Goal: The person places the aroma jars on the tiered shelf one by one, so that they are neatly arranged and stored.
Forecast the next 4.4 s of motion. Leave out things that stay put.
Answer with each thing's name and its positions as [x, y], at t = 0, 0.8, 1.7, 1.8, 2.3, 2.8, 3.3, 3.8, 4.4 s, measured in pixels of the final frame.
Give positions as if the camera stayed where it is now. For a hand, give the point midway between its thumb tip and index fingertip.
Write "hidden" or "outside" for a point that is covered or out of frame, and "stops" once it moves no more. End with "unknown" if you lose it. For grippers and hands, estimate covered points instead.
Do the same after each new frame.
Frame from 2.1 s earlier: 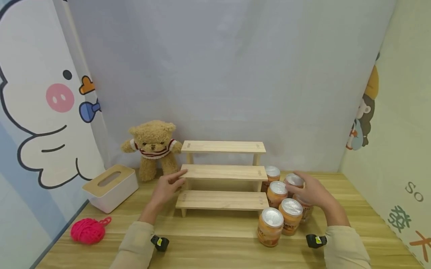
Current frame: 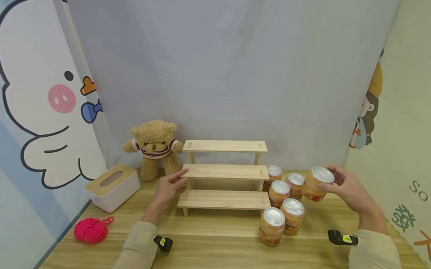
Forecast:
orange aroma jar with silver lid: [318, 184] [241, 156] [216, 137] [215, 137] [210, 134] stops
right hand: [309, 175] [234, 147] [210, 129] [209, 128] [208, 127] [215, 126] [248, 132] [291, 154] [292, 174]

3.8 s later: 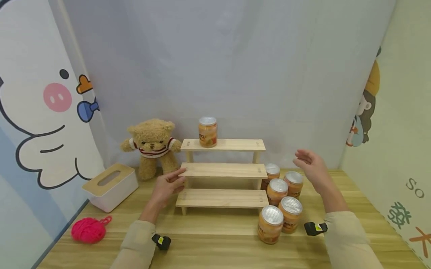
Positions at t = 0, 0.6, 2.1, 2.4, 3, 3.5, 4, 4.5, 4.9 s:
orange aroma jar with silver lid: [293, 184] [292, 184] [299, 171] [293, 170] [268, 173] [251, 164] [241, 146] [238, 136] [236, 133]
right hand: [289, 153] [290, 172] [293, 159] [286, 158] [262, 162] [248, 154] [238, 138] [234, 129] [231, 126]

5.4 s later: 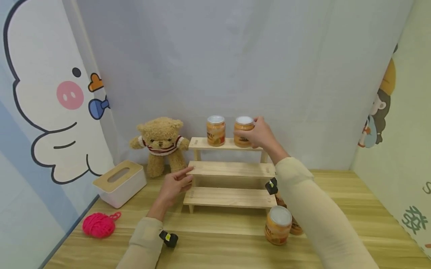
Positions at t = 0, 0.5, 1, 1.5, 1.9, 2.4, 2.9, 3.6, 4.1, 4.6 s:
orange aroma jar with silver lid: [296, 227] [296, 227] [296, 227] [298, 214] [299, 214] [307, 202] [305, 193] [257, 172] [230, 165] [220, 161]
right hand: [240, 126] [270, 143] [284, 175] [289, 200] [289, 206] [299, 192] [297, 181] [251, 161] [227, 156] [216, 155]

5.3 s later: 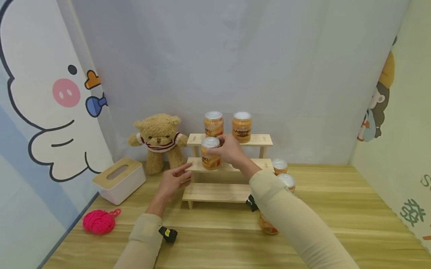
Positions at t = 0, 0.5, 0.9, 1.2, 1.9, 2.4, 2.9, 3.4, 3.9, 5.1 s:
orange aroma jar with silver lid: [267, 224] [267, 224] [267, 224] [267, 224] [273, 215] [274, 215] [274, 215] [274, 210] [269, 196] [258, 173]
right hand: [207, 147] [213, 144] [224, 155] [238, 165] [265, 202] [266, 204] [265, 206] [265, 199] [263, 185] [252, 162]

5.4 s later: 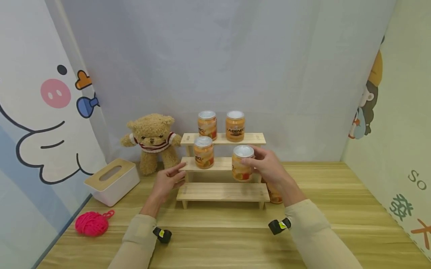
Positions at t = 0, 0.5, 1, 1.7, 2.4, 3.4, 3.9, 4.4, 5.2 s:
orange aroma jar with silver lid: [243, 163] [237, 157] [233, 155] [233, 154] stops
orange aroma jar with silver lid: [275, 194] [275, 194] [275, 194] [275, 194] [275, 194] [275, 194] [278, 186] [277, 187] [278, 178]
right hand: [237, 152] [231, 147] [230, 148] [231, 146] [234, 146] [269, 162] [271, 172] [268, 177] [270, 169]

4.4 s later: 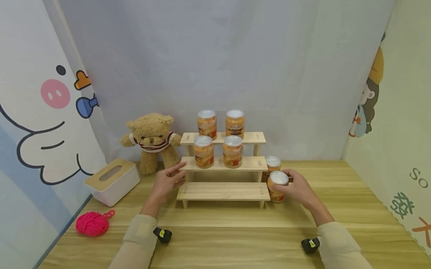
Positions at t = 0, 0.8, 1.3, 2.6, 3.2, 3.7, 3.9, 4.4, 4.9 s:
orange aroma jar with silver lid: [277, 187] [278, 178] [249, 182] [205, 182] stops
right hand: [269, 177] [270, 168] [242, 172] [201, 170] [200, 171] [207, 172] [218, 172] [257, 158] [269, 158]

